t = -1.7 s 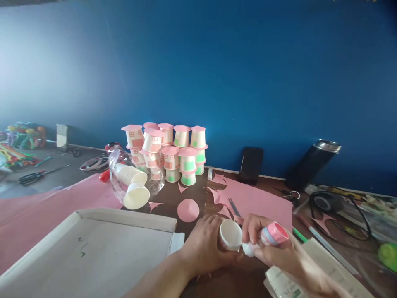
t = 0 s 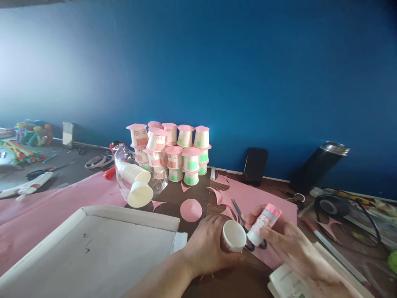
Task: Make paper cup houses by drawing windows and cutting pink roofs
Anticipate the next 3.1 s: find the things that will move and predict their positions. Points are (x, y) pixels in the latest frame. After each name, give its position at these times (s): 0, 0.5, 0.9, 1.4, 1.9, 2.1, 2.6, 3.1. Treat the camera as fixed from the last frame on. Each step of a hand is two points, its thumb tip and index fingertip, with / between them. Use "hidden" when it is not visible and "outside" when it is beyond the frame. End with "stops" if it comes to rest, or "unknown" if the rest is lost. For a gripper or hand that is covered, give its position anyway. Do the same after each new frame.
pink and white glue stick: (264, 224) (258, 224) (261, 224) (257, 221) (258, 225) (265, 222) (261, 220) (240, 225)
right hand: (259, 224)/(252, 219) (253, 224)/(246, 215) (255, 224)/(251, 216) (251, 228)/(247, 212) (246, 231)/(246, 223) (256, 226)/(254, 216) (250, 226)/(250, 213) (235, 228)/(231, 211)

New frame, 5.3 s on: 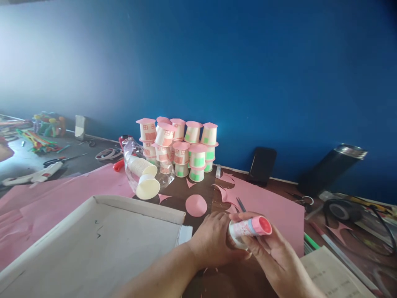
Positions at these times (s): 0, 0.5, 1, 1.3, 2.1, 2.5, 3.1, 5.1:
pink and white glue stick: (250, 228) (255, 229) (261, 221) (266, 212) (255, 221) (266, 219) (260, 217) (253, 226)
right hand: (246, 235)/(240, 217) (248, 233)/(246, 220) (253, 228)/(252, 215) (255, 215)/(259, 208) (249, 226)/(248, 215) (263, 220)/(256, 209) (254, 220)/(253, 215) (245, 233)/(244, 219)

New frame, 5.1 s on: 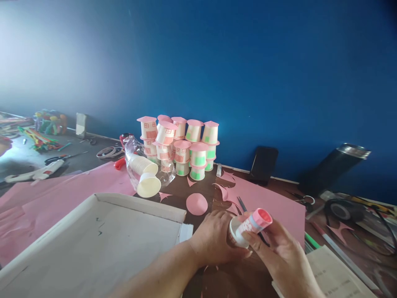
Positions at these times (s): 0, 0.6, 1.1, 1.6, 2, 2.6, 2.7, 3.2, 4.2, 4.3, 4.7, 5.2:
pink and white glue stick: (254, 225) (267, 209) (262, 211) (251, 220) (262, 216) (264, 218) (266, 218) (268, 215) (262, 218) (264, 220) (265, 213) (265, 214)
right hand: (246, 231)/(245, 218) (271, 208)/(268, 195) (265, 211)/(258, 200) (248, 225)/(248, 212) (259, 218)/(259, 207) (258, 222)/(260, 209) (261, 220)/(265, 209) (268, 216)/(262, 207) (257, 223)/(255, 211) (259, 222)/(256, 211) (271, 207)/(263, 200) (267, 210)/(260, 204)

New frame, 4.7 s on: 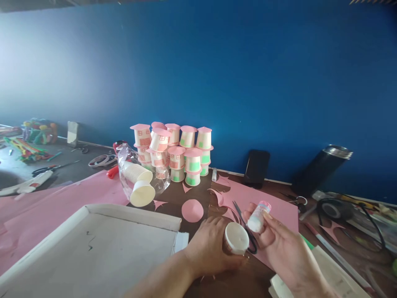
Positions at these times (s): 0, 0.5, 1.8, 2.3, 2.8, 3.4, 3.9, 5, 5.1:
pink and white glue stick: (259, 217) (258, 217) (245, 223) (266, 212) (317, 211) (334, 237) (331, 236) (338, 233) (338, 233)
left hand: (246, 265)/(238, 228) (247, 265)/(237, 227) (246, 264)/(237, 228) (245, 264)/(237, 228) (242, 260)/(239, 229) (240, 256)/(237, 232) (241, 257)/(238, 232) (201, 213)/(192, 195) (200, 218)/(191, 195)
right hand: (264, 210)/(257, 203) (261, 214)/(254, 208) (245, 230)/(244, 214) (269, 206)/(264, 207) (311, 202)/(323, 200) (326, 224)/(332, 227) (324, 218)/(333, 228) (280, 208)/(275, 208) (279, 208)/(274, 208)

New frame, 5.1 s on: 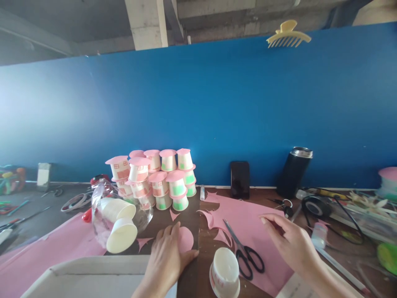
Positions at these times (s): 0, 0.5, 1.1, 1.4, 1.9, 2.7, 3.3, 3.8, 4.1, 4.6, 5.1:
round pink paper roof: (184, 239) (188, 247) (188, 249) (188, 249) (197, 256) (193, 288) (194, 292) (196, 291) (192, 243) (220, 245) (229, 235)
left hand: (190, 248)/(179, 222) (188, 258)/(183, 227) (183, 262)/(186, 227) (183, 262)/(187, 225) (188, 260)/(195, 220) (186, 270)/(186, 265) (185, 277)/(188, 272) (181, 267)/(187, 271) (182, 237)/(183, 243) (207, 275)/(217, 271) (199, 243)/(202, 243)
right hand: (263, 220)/(260, 219) (260, 223)/(256, 222) (258, 225)/(254, 224) (252, 227)/(248, 227) (236, 246)/(232, 252) (235, 245)/(233, 253) (235, 248)/(231, 254) (234, 250)/(230, 256) (235, 250)/(231, 256) (242, 237)/(244, 266) (247, 236)/(260, 258)

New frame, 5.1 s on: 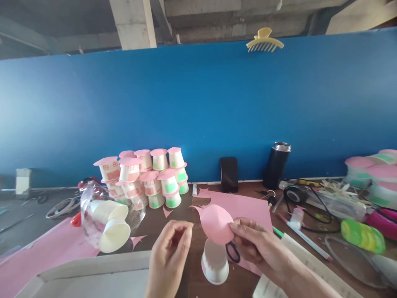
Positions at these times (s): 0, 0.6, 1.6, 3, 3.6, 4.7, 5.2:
round pink paper roof: (217, 223) (212, 229) (216, 248) (216, 251) stops
left hand: (189, 232)/(192, 233) (206, 241)/(205, 241) (205, 239)/(197, 249) (205, 239)/(196, 252) (207, 244)/(199, 254) (209, 253)/(204, 257) (209, 251)/(203, 256)
right hand: (232, 223)/(244, 240) (225, 230)/(233, 243) (231, 219)/(240, 242) (225, 228)/(233, 243) (221, 242)/(221, 239) (221, 253)/(218, 239) (220, 248)/(219, 241)

